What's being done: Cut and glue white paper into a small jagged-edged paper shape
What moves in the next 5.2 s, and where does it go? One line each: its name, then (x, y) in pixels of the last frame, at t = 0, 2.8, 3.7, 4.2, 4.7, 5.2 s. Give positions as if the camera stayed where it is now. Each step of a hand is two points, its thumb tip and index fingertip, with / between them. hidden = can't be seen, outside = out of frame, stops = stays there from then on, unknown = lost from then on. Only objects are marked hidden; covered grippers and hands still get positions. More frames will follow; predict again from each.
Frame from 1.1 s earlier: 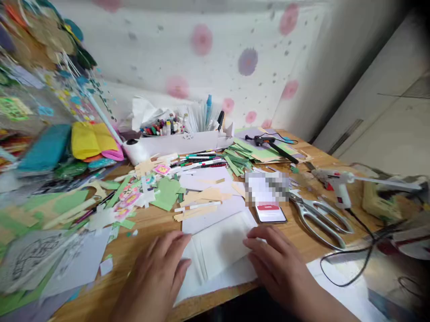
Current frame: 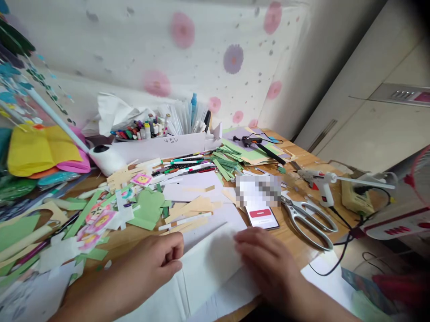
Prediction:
large white tissue sheet: (188, 279) outside outside outside outside outside
large silver scissors: (301, 216) hidden outside outside outside outside
left hand: (174, 261)/(172, 264) (185, 233)/(176, 254) (186, 238)/(177, 261) (191, 252)/(186, 266) (197, 272)/(201, 270) (198, 277)/(200, 279)

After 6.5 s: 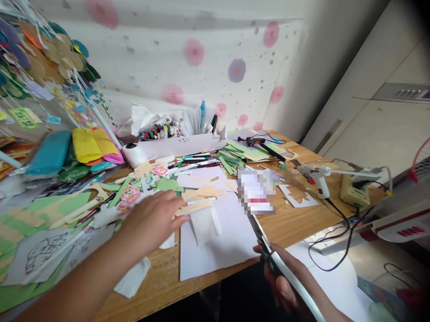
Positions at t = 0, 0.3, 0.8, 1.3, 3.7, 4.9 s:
large white tissue sheet: (142, 261) (136, 243) stops
large silver scissors: (270, 255) (276, 251) (290, 232) (247, 227) hidden (241, 276)
small folded white tissue square: (206, 224) (207, 223) (234, 249) (224, 271) (179, 223) (195, 232)
left hand: (191, 220)/(190, 215) (203, 230)/(199, 218) (213, 244)/(216, 224) (208, 250)/(206, 230) (188, 226)/(179, 226) (204, 236)/(197, 229)
right hand: (276, 277)/(253, 250) (282, 272)/(260, 248) (283, 251)/(270, 223) (227, 257)/(232, 224) unknown

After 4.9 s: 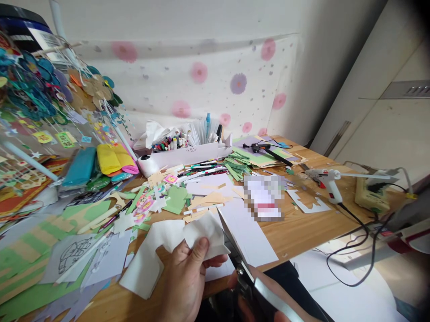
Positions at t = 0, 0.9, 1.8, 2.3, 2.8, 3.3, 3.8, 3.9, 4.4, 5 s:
large white tissue sheet: (149, 252) (149, 252) (149, 252) (149, 252) (156, 240) (102, 215) stops
large silver scissors: (250, 279) (274, 245) (300, 204) (307, 209) stops
small folded white tissue square: (205, 234) (213, 233) (220, 231) (226, 234) (224, 239) (233, 249) (226, 244) (228, 241) (206, 217) (198, 217)
beige paper scraps: (210, 199) (210, 199) (210, 199) (210, 199) (210, 199) (211, 200) (217, 187) (217, 185) (210, 185) (210, 185)
left hand: (213, 239)/(207, 233) (215, 235)/(212, 233) (220, 231)/(219, 233) unknown
right hand: (280, 318)/(231, 297) (273, 256)/(258, 241) (300, 203)/(300, 197) (224, 230)/(227, 232) (223, 230)/(225, 234) (240, 244)/(239, 247) (234, 240)/(222, 233) (233, 236)/(221, 229) (209, 212)/(207, 211) (205, 206)/(200, 207)

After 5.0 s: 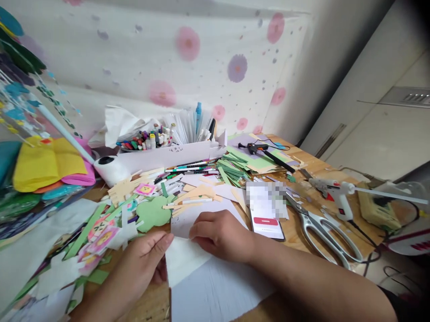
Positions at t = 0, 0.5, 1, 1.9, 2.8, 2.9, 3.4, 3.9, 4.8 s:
small folded white tissue square: (187, 259) (192, 251) (195, 246) (193, 262) (220, 253) (222, 260) (219, 239) stops
thin white tissue square: hidden hidden hidden hidden (180, 272) (178, 276) (171, 242) hidden hidden
long white paper strip: hidden hidden hidden hidden hidden hidden (214, 192) (213, 180) (212, 156)
left hand: (178, 235)/(171, 261) (183, 242)/(181, 231) (183, 245)/(174, 264) (182, 243)/(181, 255) (170, 256)/(181, 260) (165, 257)/(179, 259) (154, 238)/(168, 233) (192, 292)/(203, 253) (182, 268)/(194, 249)
right hand: (196, 240)/(188, 242) (202, 230)/(199, 233) (200, 226)/(201, 227) (198, 248)/(197, 254) (200, 243)/(204, 235) (205, 250)/(200, 239) (203, 183)/(203, 178) unknown

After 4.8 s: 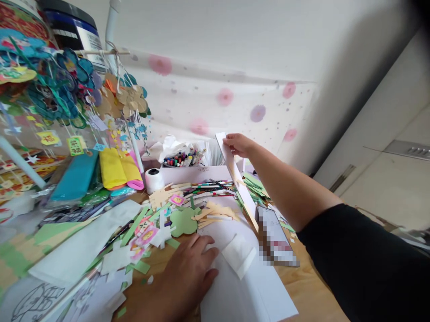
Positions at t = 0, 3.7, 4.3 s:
long white paper strip: (236, 179) outside outside
left hand: (211, 270)/(220, 256) outside outside
right hand: (221, 143)/(220, 142) outside/(264, 318) outside/(216, 316)

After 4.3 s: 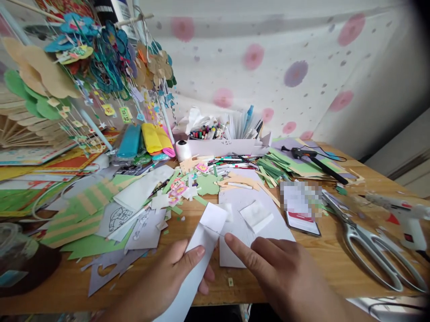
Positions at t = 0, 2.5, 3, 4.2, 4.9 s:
long white paper strip: (195, 264) (154, 186) (128, 182) stops
small white paper square: hidden (272, 214) (250, 203) (176, 179) (227, 191)
metal craft knife: hidden (199, 244) (199, 244) (230, 194) (244, 197)
left hand: (208, 244)/(211, 272) (180, 181)/(177, 172) (200, 178)/(194, 162) (183, 176)/(184, 179) (233, 191)/(228, 200)
right hand: (256, 265)/(228, 237) (266, 192)/(265, 204) (254, 196)/(250, 190) (232, 191)/(228, 197) (246, 213)/(245, 213)

